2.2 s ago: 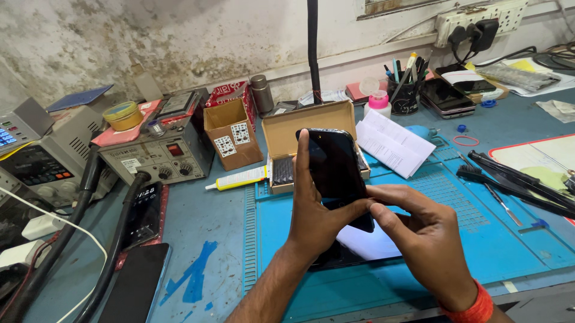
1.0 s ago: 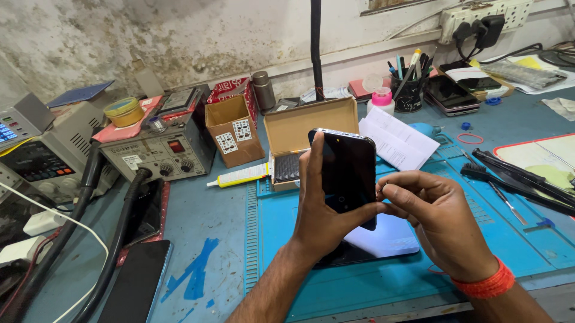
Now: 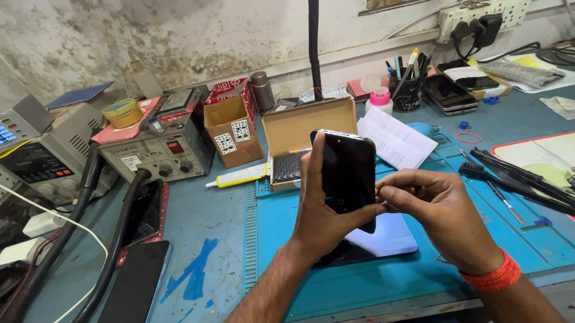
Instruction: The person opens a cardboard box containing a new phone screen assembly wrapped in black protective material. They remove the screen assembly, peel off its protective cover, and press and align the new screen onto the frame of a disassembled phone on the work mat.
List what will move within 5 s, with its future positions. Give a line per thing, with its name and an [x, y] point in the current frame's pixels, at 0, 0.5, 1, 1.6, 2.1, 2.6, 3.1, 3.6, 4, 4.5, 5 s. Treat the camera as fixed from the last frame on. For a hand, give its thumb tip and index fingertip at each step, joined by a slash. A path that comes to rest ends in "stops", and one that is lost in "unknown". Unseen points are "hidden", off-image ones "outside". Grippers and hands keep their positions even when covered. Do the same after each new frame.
black phone screen and frame assembly: [347, 180] [343, 178] [350, 196] [362, 226] [366, 230] [370, 231] stops
left hand: [381, 213]/[317, 133] [377, 204]/[292, 130] [328, 170]/[304, 132] [349, 189]/[339, 160] [371, 206]/[354, 165] [378, 206]/[359, 163] [377, 211]/[359, 163] [370, 216]/[357, 165] [373, 217]/[358, 165] [376, 219]/[359, 166] [381, 216]/[362, 163]
right hand: [389, 193]/[379, 188] [383, 198]/[374, 183] [366, 236]/[365, 226] [377, 235]/[372, 197] [405, 235]/[401, 222] [415, 236]/[412, 226] [416, 237]/[414, 223] [408, 249]/[408, 236] [410, 247]/[408, 236] [409, 245]/[406, 233] [415, 243]/[411, 234]

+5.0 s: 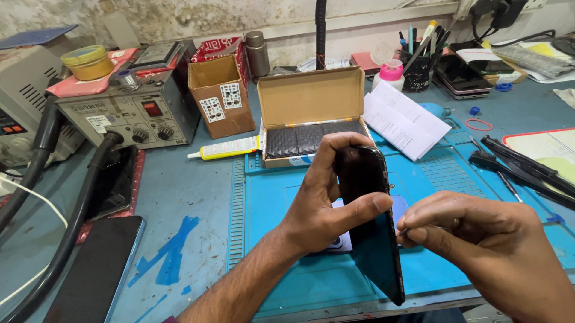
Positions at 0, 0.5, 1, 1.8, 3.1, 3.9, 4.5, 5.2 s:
black phone screen and frame assembly: [372, 225] [379, 228] [378, 228] [373, 229] [354, 222] [385, 196] [392, 201] [397, 198]
left hand: [386, 206]/[368, 146] [400, 221]/[375, 155] [397, 222]/[371, 155] [392, 220]/[368, 155] [347, 191]/[336, 144] [358, 181]/[358, 157] [360, 178]/[363, 158] [365, 195]/[367, 156]
right hand: [415, 236]/[411, 226] [430, 240]/[425, 232] [424, 236]/[422, 231] [411, 244]/[403, 227] [374, 264]/[374, 241] [398, 204]/[424, 164] [406, 208]/[399, 180] [410, 207]/[411, 177]

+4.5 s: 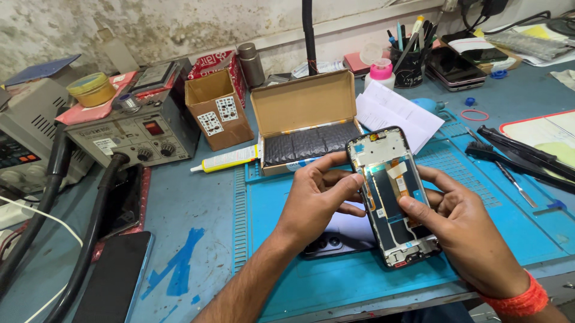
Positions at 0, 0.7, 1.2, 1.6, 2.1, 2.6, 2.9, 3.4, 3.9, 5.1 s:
black phone screen and frame assembly: [394, 197] [398, 194] [399, 193] [400, 193] stops
left hand: [359, 178]/[361, 157] [365, 194]/[365, 155] [366, 196]/[367, 156] [369, 193]/[367, 153] [372, 192]/[369, 154] [374, 199]/[369, 152] [374, 203]/[371, 153] stops
right hand: [408, 203]/[400, 175] [412, 202]/[412, 172] [410, 201]/[412, 170] [411, 201]/[413, 169] [414, 198]/[406, 172] [418, 196]/[410, 171] stops

